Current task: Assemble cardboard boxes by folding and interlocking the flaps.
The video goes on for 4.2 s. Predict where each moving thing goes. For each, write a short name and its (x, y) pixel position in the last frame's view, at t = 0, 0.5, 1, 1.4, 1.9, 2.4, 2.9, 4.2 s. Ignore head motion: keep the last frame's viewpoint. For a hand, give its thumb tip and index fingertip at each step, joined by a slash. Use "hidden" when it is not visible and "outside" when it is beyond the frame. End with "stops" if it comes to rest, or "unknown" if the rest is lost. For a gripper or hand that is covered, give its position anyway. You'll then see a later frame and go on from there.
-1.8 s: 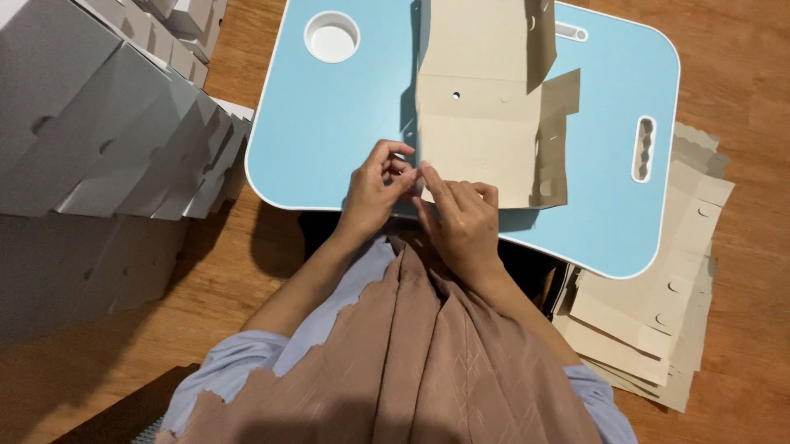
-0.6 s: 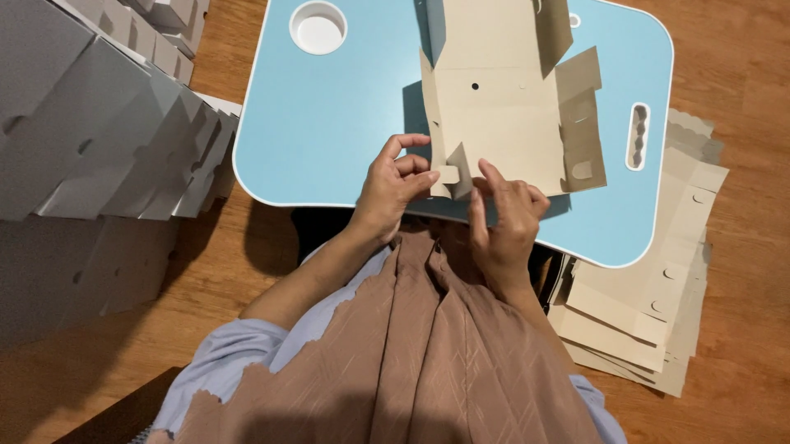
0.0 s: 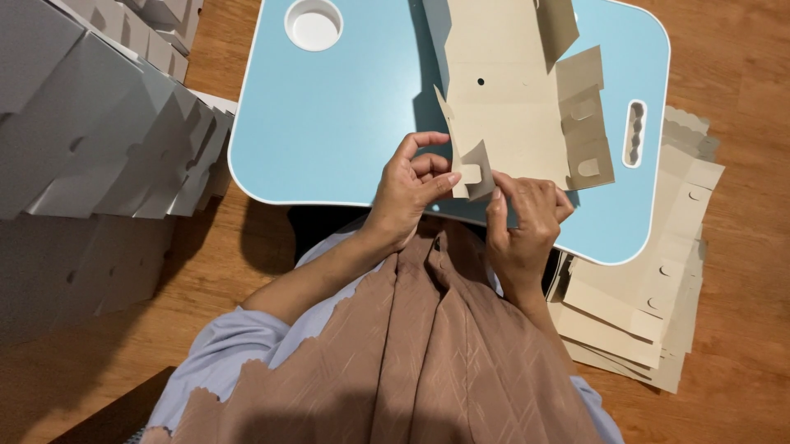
unfolded cardboard box with lid: (509, 86) (507, 89) (496, 88) (488, 81) (475, 79) (483, 61) (467, 56) (462, 63)
left hand: (458, 175)/(445, 139) (457, 180)/(444, 145) (455, 176)/(439, 146) (421, 90)/(429, 67) (594, 76)/(575, 68) (553, 65)/(566, 47) (521, 78)/(534, 63) (514, 81)/(528, 70)
right hand: (498, 187)/(491, 170) (491, 191)/(483, 171) (455, 199)/(454, 173) (596, 149)/(592, 131) (542, 110)/(546, 117) (553, 111)/(543, 113) (537, 95)/(533, 98) (546, 84)/(539, 87)

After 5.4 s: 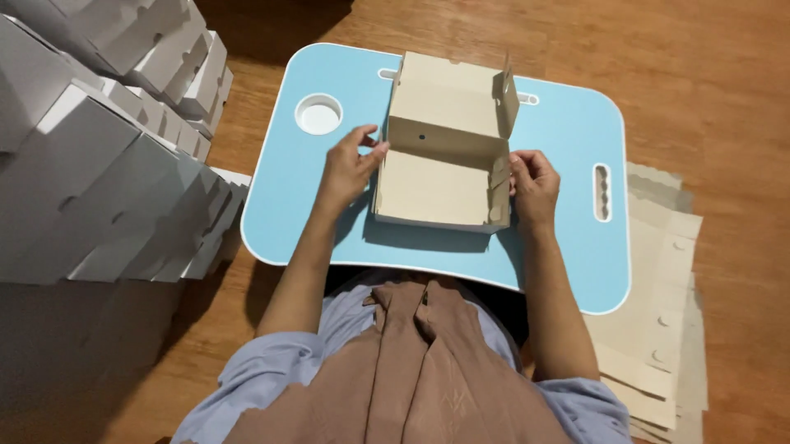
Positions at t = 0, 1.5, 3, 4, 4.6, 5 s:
unfolded cardboard box with lid: (447, 143) (509, 187) (506, 192) (488, 186) (471, 187) (474, 189)
left hand: (385, 147)/(376, 131) (454, 219)/(455, 193) (460, 221)/(458, 192) (399, 172)/(396, 166) (439, 104)/(417, 96) (443, 130)/(415, 89)
right hand: (512, 160)/(508, 160) (495, 220)/(489, 181) (480, 223)/(474, 194) (445, 214)/(449, 157) (568, 128)/(553, 125) (567, 133)/(547, 124)

